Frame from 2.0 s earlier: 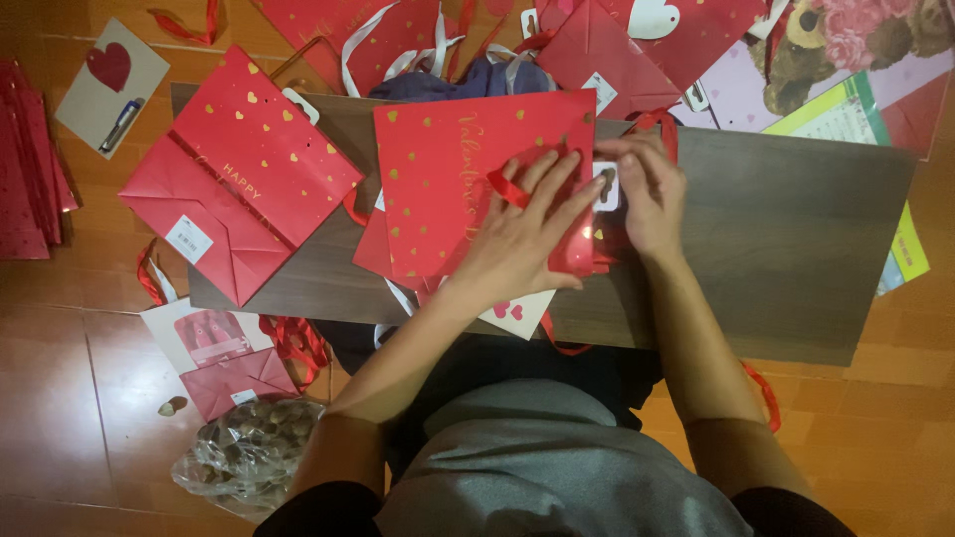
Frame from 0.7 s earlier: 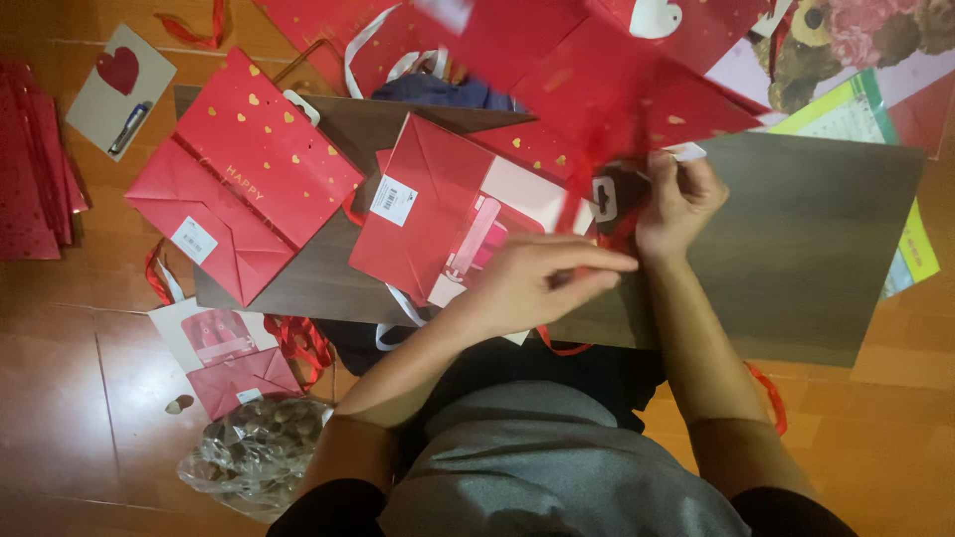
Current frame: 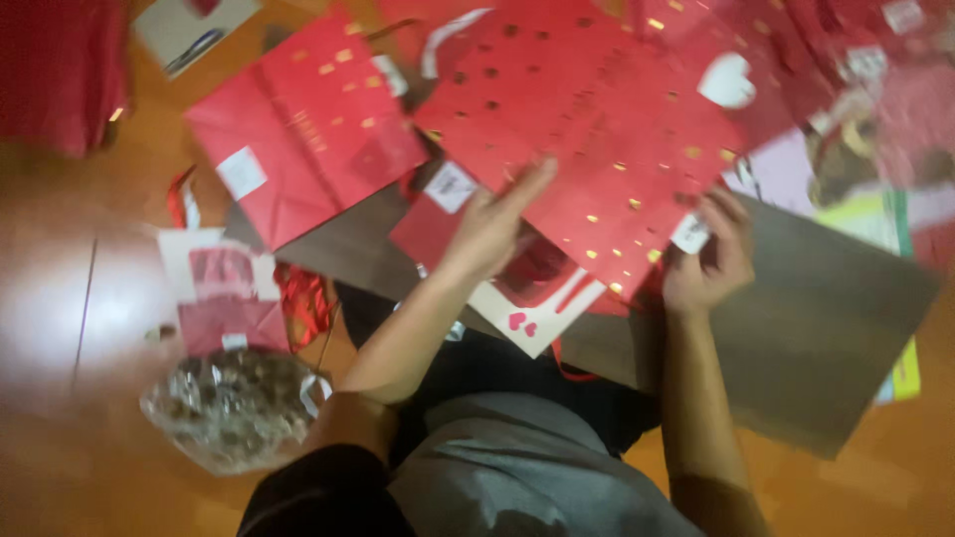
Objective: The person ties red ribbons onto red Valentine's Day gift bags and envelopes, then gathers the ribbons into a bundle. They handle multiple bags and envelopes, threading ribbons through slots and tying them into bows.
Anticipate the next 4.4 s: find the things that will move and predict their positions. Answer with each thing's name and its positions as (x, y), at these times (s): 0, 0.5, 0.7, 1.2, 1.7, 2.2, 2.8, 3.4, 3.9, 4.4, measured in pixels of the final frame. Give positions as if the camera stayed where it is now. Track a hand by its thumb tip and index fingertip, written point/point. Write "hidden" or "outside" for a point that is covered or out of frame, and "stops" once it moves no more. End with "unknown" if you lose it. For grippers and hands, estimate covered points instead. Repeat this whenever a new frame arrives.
red Valentine's gift bag with gold hearts: (575, 134) (357, 130) (301, 165) (310, 164) stops
white and red gift bag with truck picture: (507, 268) (507, 268) (507, 268) (518, 223) (525, 180) (533, 183) (534, 188) (530, 186) (535, 179) (552, 155)
red satin ribbon: (566, 256) (510, 280) (510, 280) (510, 280) (510, 280) (510, 280) (528, 279) (545, 277) (570, 269) (574, 202)
red satin ribbon: (571, 292) (571, 292) (571, 292) (571, 292) (571, 292) (631, 190) (624, 227) (608, 228) (658, 228) (663, 203)
left hand: (539, 168)/(536, 152) (377, 210)/(356, 188) (327, 228)/(329, 197) (569, 322)/(588, 248) (593, 292)/(598, 196) (613, 248)/(621, 202) (619, 250)/(607, 236) (554, 228)/(563, 262) (571, 304)/(581, 243) (598, 212)/(583, 210)
right hand: (688, 209)/(699, 193) (627, 238)/(631, 213) (624, 243)/(626, 217) (641, 230)/(638, 212) (675, 210)/(669, 198) (663, 217)/(656, 203) (610, 237)/(625, 185) (598, 238)/(623, 189) (695, 226)/(670, 204) (643, 224)/(641, 214)

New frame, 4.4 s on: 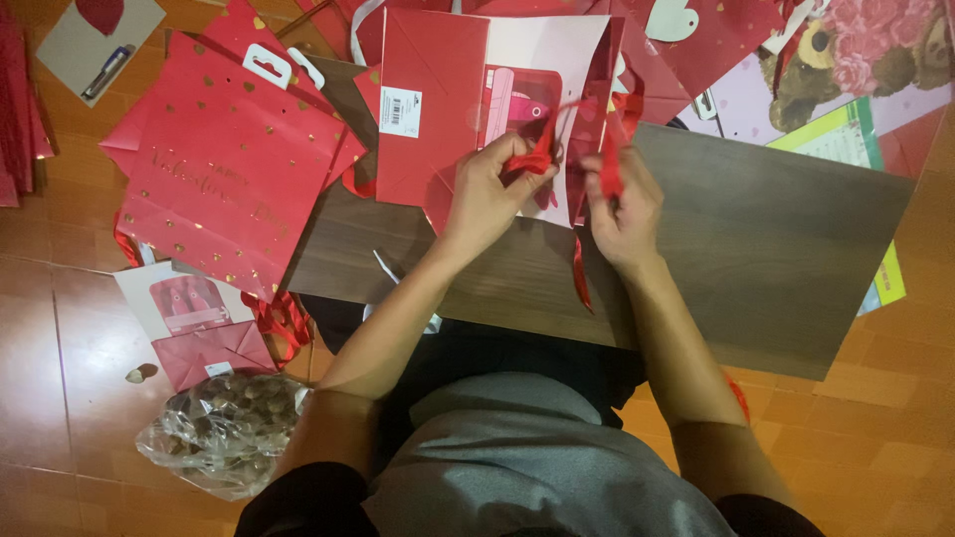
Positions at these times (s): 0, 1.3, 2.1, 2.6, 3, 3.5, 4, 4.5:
white and red gift bag with truck picture: (492, 116) (498, 114) (498, 118) (500, 115) (500, 116) (503, 117) (496, 141) (724, 66)
red satin ribbon: (522, 163) (536, 159) (543, 189) (540, 282) stops
red satin ribbon: (612, 149) (576, 125) (583, 128) (701, 205) (668, 238) (739, 257) stops
left hand: (548, 169)/(532, 170) (552, 170)/(541, 165) (558, 219)/(555, 195) (561, 213)/(568, 191) (555, 219)/(567, 163) (552, 205)/(569, 170) (527, 37)/outside (522, 68)/(513, 15)
right hand: (595, 175)/(591, 165) (581, 178)/(589, 169) (609, 165)/(606, 154) (817, 174)/(766, 204) (797, 199)/(743, 230) (624, 165)/(609, 138) (595, 183)/(564, 176) (763, 158)/(802, 131)

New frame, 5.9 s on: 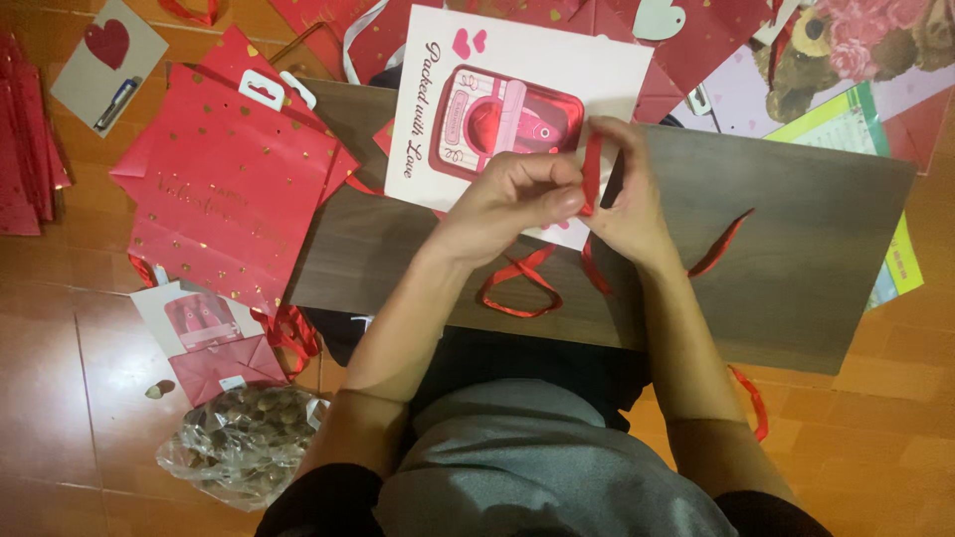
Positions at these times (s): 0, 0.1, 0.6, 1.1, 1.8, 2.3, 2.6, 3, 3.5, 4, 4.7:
white and red gift bag with truck picture: (512, 127) (513, 119) (504, 131) (495, 125) (495, 123) (492, 124) (494, 125) (496, 124) (468, 123) (485, 130) (505, 141)
red satin ribbon: (591, 176) (574, 201) (566, 158) (556, 122) (556, 122) (553, 123) (554, 122) (557, 126) (550, 119) (556, 116) (572, 164)
left hand: (580, 198)/(579, 211) (558, 188)/(584, 186) (574, 202)/(571, 153) (558, 153)/(548, 147) (564, 169)/(561, 150) (565, 167)/(563, 148) (566, 165)/(559, 150) (567, 170)/(565, 152) (566, 124)/(564, 79) (560, 114)/(553, 109) (587, 174)/(573, 155)
right hand: (564, 191)/(597, 126) (557, 196)/(595, 128) (581, 171)/(632, 101) (596, 162)/(601, 135) (584, 175)/(588, 153) (588, 171)/(592, 161) (596, 173)/(601, 164) (591, 170)/(596, 163) (581, 174)/(577, 153) (600, 161)/(608, 132) (605, 157)/(623, 133)

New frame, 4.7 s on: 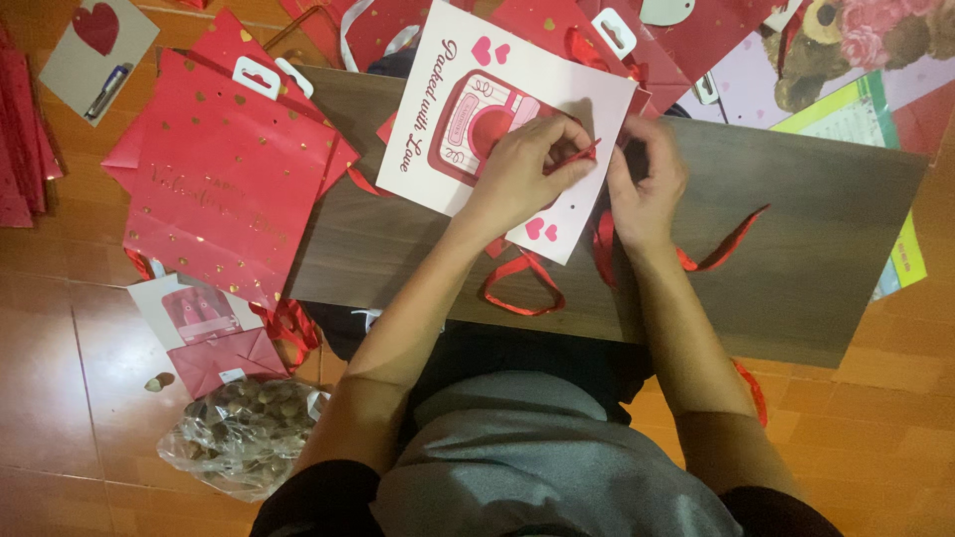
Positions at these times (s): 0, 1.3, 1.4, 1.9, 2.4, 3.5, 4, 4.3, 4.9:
white and red gift bag with truck picture: (507, 131) (508, 132) (508, 132) (509, 126) (564, 125) (511, 97) (408, 136) (330, 147) (243, 168)
red Valentine's gift bag with gold hearts: (540, 30) (540, 30) (540, 30) (540, 30) (540, 30) (433, 146) (477, 247) (505, 134) (494, 117)
red satin ribbon: (576, 155) (575, 145) (572, 145) (554, 182) (547, 224) stops
left hand: (593, 167)/(579, 147) (585, 150)/(581, 133) (584, 147)/(579, 136) (587, 188)/(584, 181) (453, 93)/(420, 32) (520, 169)/(520, 149) (461, 237)/(451, 197) (480, 253)/(444, 210) (498, 212)/(500, 187)
right hand: (611, 149)/(630, 124) (609, 147)/(619, 145) (607, 147)/(614, 145) (623, 139)/(619, 145) (673, 136)/(695, 108) (621, 164)/(623, 136) (464, 164)/(459, 155) (378, 152)/(355, 141) (595, 40)/(587, 18)

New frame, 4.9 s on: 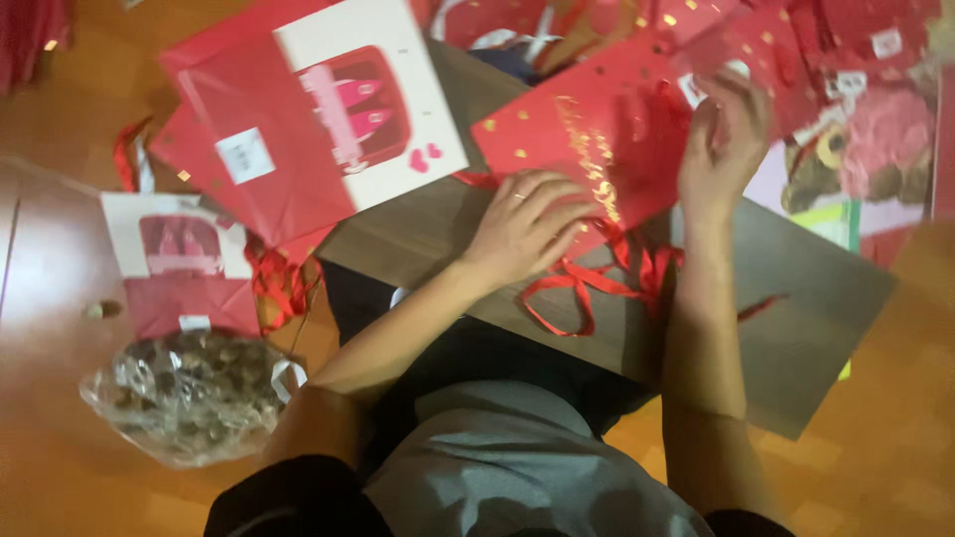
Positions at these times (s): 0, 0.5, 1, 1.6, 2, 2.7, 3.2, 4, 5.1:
red Valentine's gift bag with gold hearts: (589, 142) (579, 160) (591, 161) (609, 160) (597, 169) (586, 166) (574, 166) stops
red satin ribbon: hidden hidden (672, 156) (686, 162) (631, 129) (606, 132) (589, 131) stops
left hand: (574, 229)/(587, 206) (648, 160)/(682, 120) (672, 157)/(674, 146) (649, 156)/(662, 153) (674, 182)/(701, 153) (653, 180)/(650, 166) (630, 183)/(629, 163) (631, 185)/(627, 172) (636, 184)/(633, 170)
right hand: (702, 101)/(702, 81) (724, 125)/(721, 113) (702, 162)/(714, 143) (672, 175)/(685, 148) (678, 168)/(689, 148) (674, 183)/(676, 168) (655, 188)/(660, 164) (658, 186)/(661, 165) (654, 180)/(659, 172)

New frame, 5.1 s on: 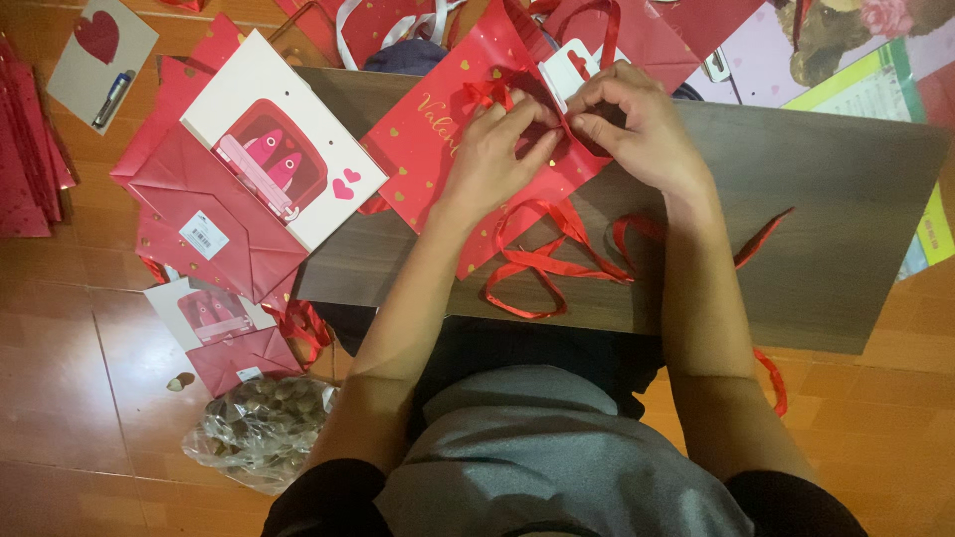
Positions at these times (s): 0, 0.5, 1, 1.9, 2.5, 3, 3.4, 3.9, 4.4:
red satin ribbon: (489, 92) (489, 90) (488, 93) (485, 93) (490, 94) (494, 91) (495, 90) (473, 78) (486, 91)
left hand: (555, 135)/(546, 123) (557, 133)/(549, 122) (554, 133)/(544, 123) (555, 132)/(548, 113) (557, 135)/(549, 118) (558, 135)/(551, 114) (558, 135)/(552, 114) (527, 99)/(499, 48) (530, 121)/(520, 101)
right hand: (577, 123)/(579, 113) (582, 121)/(584, 107) (578, 127)/(581, 118) (594, 113)/(581, 104) (591, 117)/(580, 111) (592, 119)/(585, 115) (590, 120)/(585, 112) (579, 118)/(583, 99) (587, 114)/(577, 103)

